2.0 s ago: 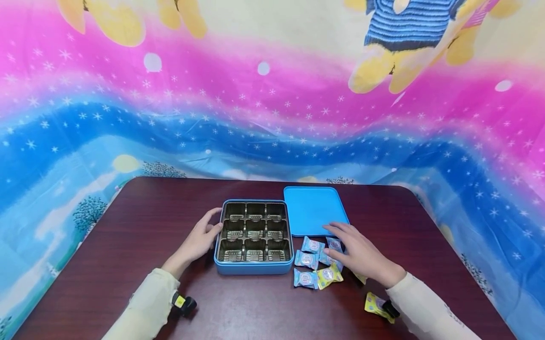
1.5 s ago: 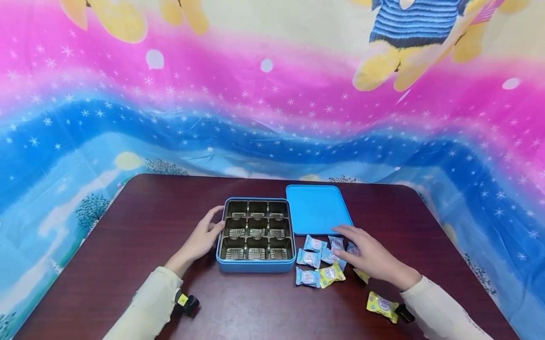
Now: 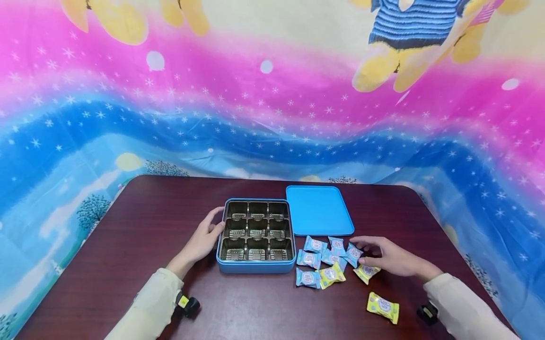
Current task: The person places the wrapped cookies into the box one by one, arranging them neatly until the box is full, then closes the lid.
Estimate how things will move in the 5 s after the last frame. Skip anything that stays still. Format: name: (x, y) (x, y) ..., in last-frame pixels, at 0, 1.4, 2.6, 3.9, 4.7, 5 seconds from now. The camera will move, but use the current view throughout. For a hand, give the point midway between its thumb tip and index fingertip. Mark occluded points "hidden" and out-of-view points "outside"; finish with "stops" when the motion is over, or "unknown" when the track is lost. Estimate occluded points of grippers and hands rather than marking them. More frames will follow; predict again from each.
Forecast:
blue wrapped cookie: (353, 255) (355, 256) (364, 251) (350, 241) (334, 237) (328, 237)
right hand: (358, 250) (361, 256) (372, 253) (358, 244) (343, 241) (336, 241)

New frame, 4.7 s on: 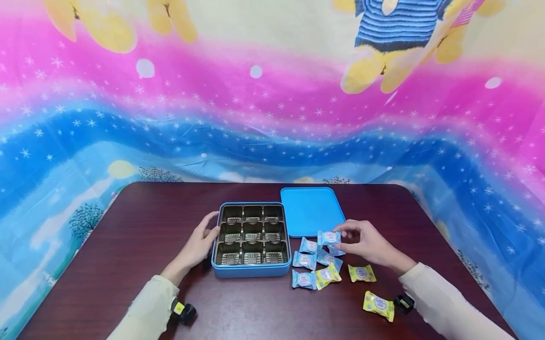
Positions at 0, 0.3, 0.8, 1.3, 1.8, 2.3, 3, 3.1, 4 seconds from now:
blue wrapped cookie: (329, 238) (323, 237) (312, 241) (300, 244) (291, 245) (284, 247) (279, 250) (278, 251) (275, 252)
right hand: (337, 241) (330, 241) (319, 244) (307, 247) (298, 248) (291, 250) (284, 253) (283, 253) (279, 255)

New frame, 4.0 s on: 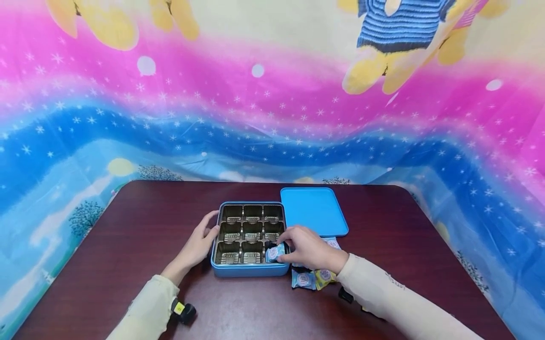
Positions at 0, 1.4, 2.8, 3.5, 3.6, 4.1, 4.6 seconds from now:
right hand: (279, 255) (275, 256) (319, 239) (332, 243) (333, 244) (338, 247) (339, 253)

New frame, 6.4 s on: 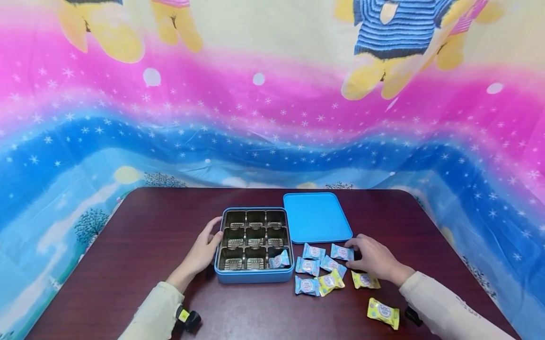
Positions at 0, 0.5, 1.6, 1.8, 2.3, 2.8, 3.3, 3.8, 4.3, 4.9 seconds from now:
blue wrapped cookie: (342, 253) (342, 253) (345, 253) (346, 252) (346, 251) (343, 248) (336, 247) (330, 247) (323, 248) (316, 249)
right hand: (348, 258) (349, 257) (353, 256) (353, 256) (354, 255) (351, 251) (344, 250) (339, 251) (332, 251) (324, 253)

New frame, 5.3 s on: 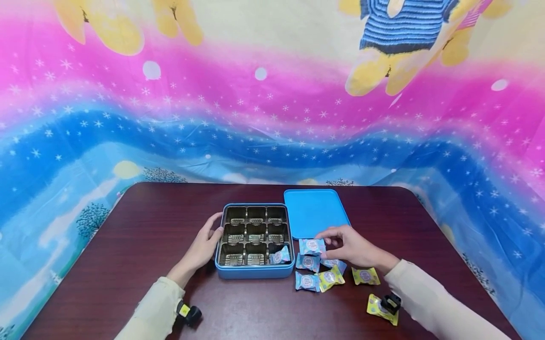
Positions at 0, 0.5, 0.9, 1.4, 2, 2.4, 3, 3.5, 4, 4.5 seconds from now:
blue wrapped cookie: (312, 246) (304, 246) (299, 248) (291, 249) (282, 249) (278, 251) (268, 251) (264, 252) (259, 253) (257, 255)
right hand: (320, 250) (312, 250) (307, 250) (299, 252) (290, 253) (284, 254) (274, 254) (269, 254) (264, 256) (261, 256)

